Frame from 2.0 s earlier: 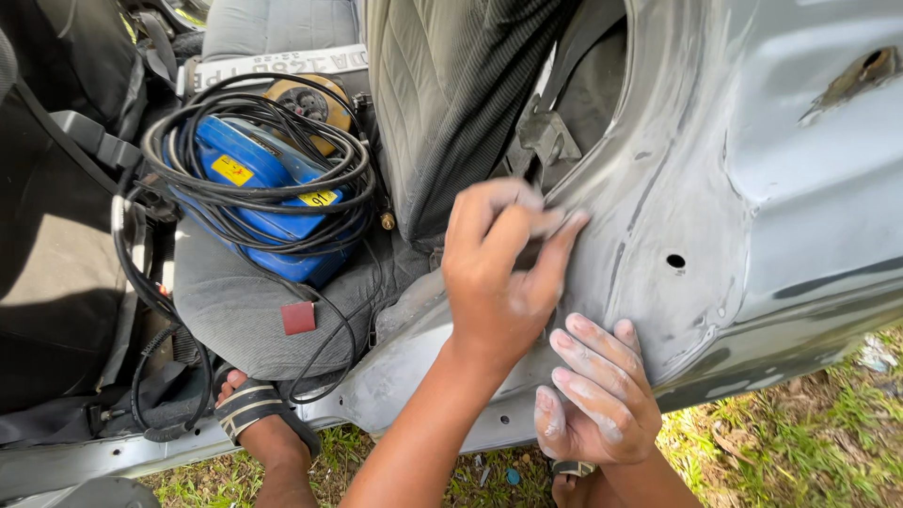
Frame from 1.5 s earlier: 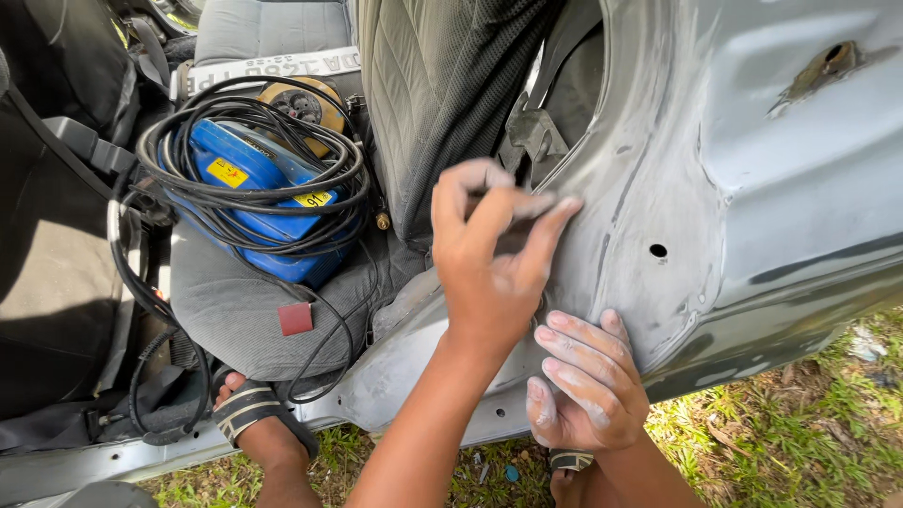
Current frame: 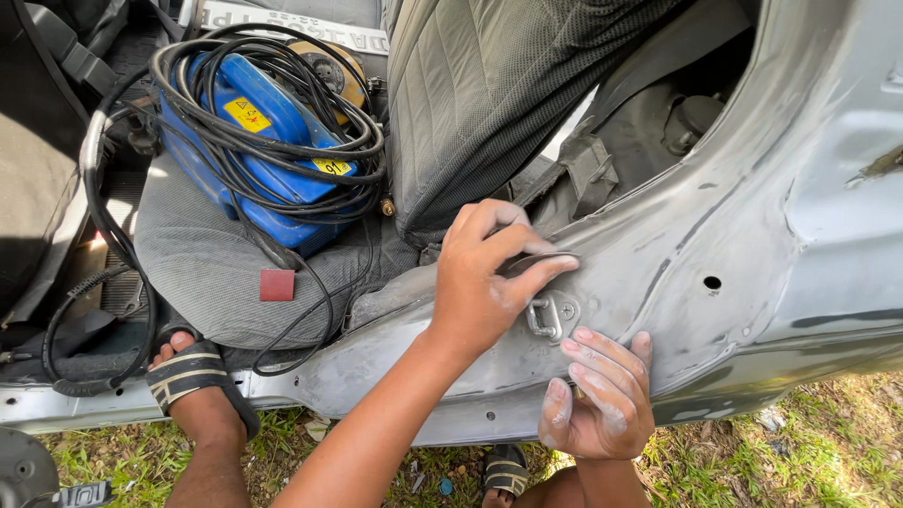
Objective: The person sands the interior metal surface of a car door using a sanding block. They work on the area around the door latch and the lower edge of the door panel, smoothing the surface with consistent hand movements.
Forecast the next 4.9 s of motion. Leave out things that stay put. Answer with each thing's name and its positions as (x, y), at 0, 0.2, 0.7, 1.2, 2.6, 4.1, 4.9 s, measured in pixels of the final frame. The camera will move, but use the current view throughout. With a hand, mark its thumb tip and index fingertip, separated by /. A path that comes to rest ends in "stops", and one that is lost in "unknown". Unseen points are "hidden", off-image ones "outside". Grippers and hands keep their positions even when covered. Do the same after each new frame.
folded reddish sandpaper piece: (533, 261) (606, 221) (619, 249) (651, 229) (588, 259) (565, 268) (586, 227)
left hand: (573, 261)/(547, 255) (613, 220)/(620, 211) (593, 267)/(621, 253) (629, 251)/(657, 234) (569, 270)/(590, 263) (551, 282)/(572, 274) (588, 255)/(616, 244)
right hand: (566, 385)/(578, 377) (566, 386)/(574, 379) (562, 387)/(568, 380) (561, 384)/(566, 381) (554, 381)/(559, 380) (552, 383)/(554, 381) (547, 383)/(551, 378)

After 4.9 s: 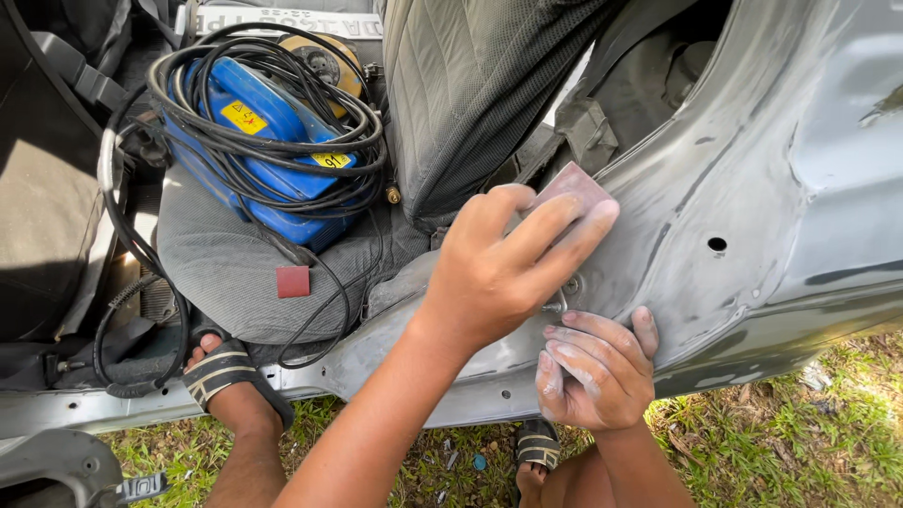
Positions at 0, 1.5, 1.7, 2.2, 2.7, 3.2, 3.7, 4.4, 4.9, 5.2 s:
folded reddish sandpaper piece: (574, 195) (612, 184) (566, 211) (620, 215) (537, 254) (523, 256) (533, 251) (531, 263) (508, 269) (515, 245)
left hand: (579, 224)/(607, 210) (612, 203)/(641, 184) (563, 238)/(586, 214) (607, 249)/(623, 231) (520, 274)/(537, 262) (504, 273)/(531, 260) (504, 261)/(537, 250) (511, 270)/(535, 258) (478, 277)/(508, 265) (526, 248)/(534, 229)

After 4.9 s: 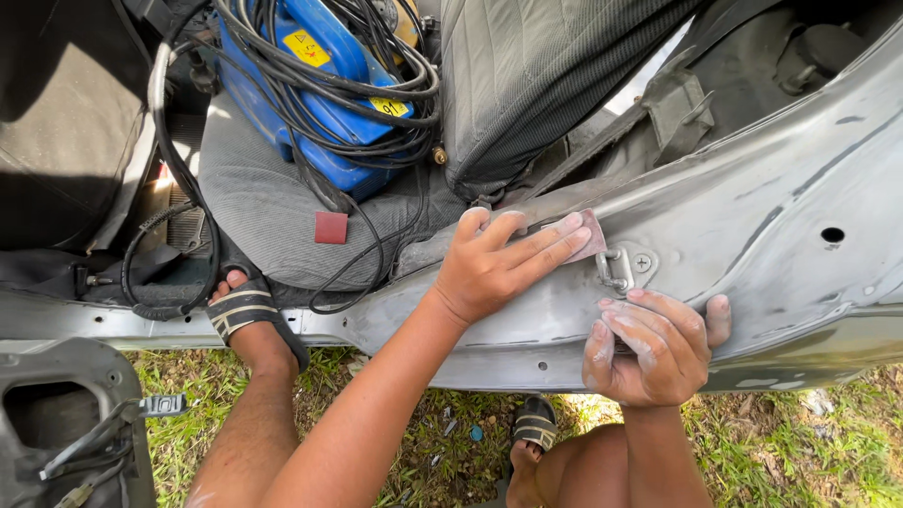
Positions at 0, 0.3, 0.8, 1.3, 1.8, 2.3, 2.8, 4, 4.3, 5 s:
folded reddish sandpaper piece: (581, 236) (602, 209) (594, 194) (562, 243) (551, 244) (559, 248) (529, 251) (537, 258) (536, 254) (554, 229)
left hand: (548, 240)/(583, 231) (613, 214)/(626, 194) (604, 209)/(598, 187) (559, 248)/(575, 236) (562, 260)/(573, 240) (565, 265)/(575, 250) (539, 274)/(547, 257) (541, 271)/(556, 258) (536, 275)/(553, 261) (573, 229)/(572, 221)

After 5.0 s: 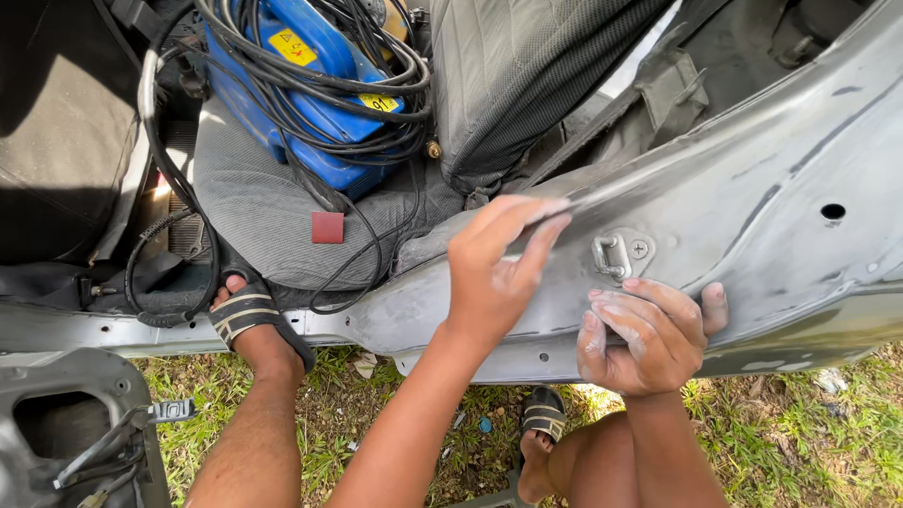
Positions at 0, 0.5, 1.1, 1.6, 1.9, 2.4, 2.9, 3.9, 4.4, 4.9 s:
folded reddish sandpaper piece: (545, 217) (593, 196) (583, 202) (595, 217) (617, 203) (552, 235) (578, 224) (586, 222) (633, 200) (730, 163)
left hand: (565, 216)/(563, 208) (597, 203)/(590, 186) (599, 208)/(583, 201) (593, 226)/(604, 217) (608, 203)/(629, 196) (543, 243)/(563, 238) (566, 228)/(586, 223) (575, 229)/(599, 222) (628, 220)/(644, 194) (703, 180)/(742, 156)

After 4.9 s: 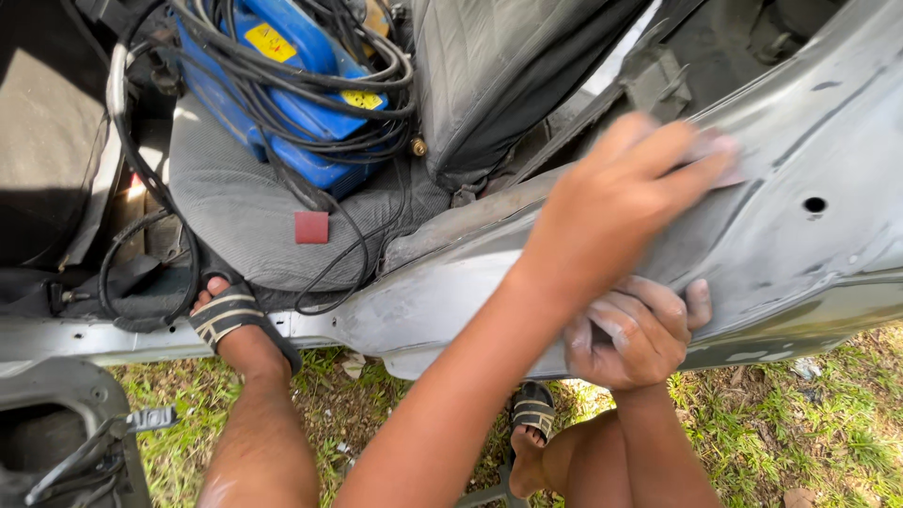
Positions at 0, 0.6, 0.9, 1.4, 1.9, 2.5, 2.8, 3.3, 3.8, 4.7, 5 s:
folded reddish sandpaper piece: (717, 159) (456, 256) (522, 227) (598, 171) (559, 213) (561, 220) (597, 200) (572, 215) (559, 215) (597, 200) (560, 213)
left hand: (690, 177)/(729, 152) (452, 261)/(470, 252) (529, 228)/(523, 215) (611, 185)/(591, 159) (575, 215)/(562, 200) (578, 227)/(556, 185) (609, 208)/(593, 182) (587, 218)/(579, 186) (580, 221)/(576, 186) (606, 214)/(576, 194) (578, 221)/(572, 188)

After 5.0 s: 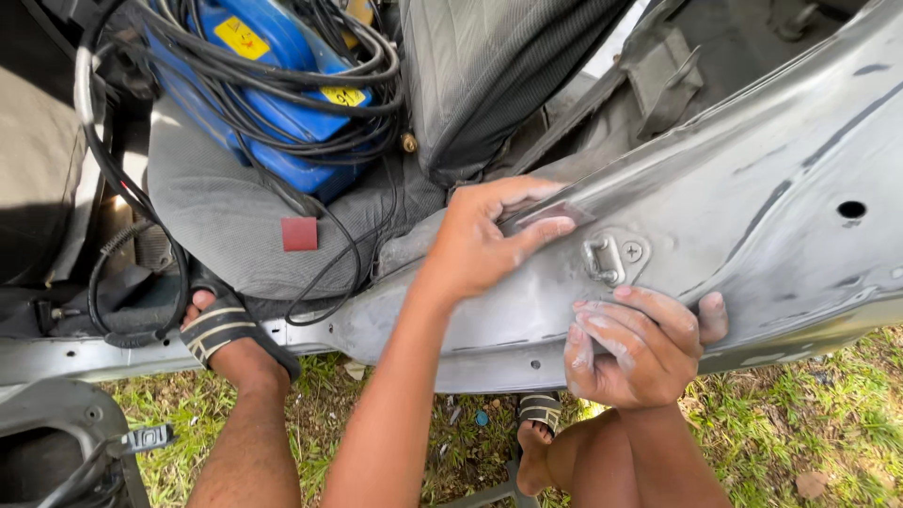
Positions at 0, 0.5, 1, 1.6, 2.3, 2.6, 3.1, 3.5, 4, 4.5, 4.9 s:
folded reddish sandpaper piece: (553, 216) (570, 197) (522, 224) (587, 202) (667, 161) (680, 165) (652, 196) (610, 212) (669, 172) (602, 216) (636, 197)
left hand: (574, 224)/(566, 188) (582, 206)/(561, 193) (543, 231)/(534, 198) (606, 214)/(595, 199) (683, 161)/(662, 154) (693, 162)/(657, 163) (665, 189)/(622, 185) (623, 212)/(585, 210) (648, 182)/(643, 176) (578, 229)/(576, 223) (616, 206)/(616, 203)
right hand: (573, 330)/(576, 322) (570, 326)/(578, 322) (572, 331)/(580, 324) (590, 339)/(585, 329) (593, 332)/(586, 327) (600, 341)/(590, 329) (601, 336)/(590, 328) (601, 341)/(591, 328) (598, 338)/(592, 332) (589, 344)/(582, 323) (587, 336)/(583, 325)

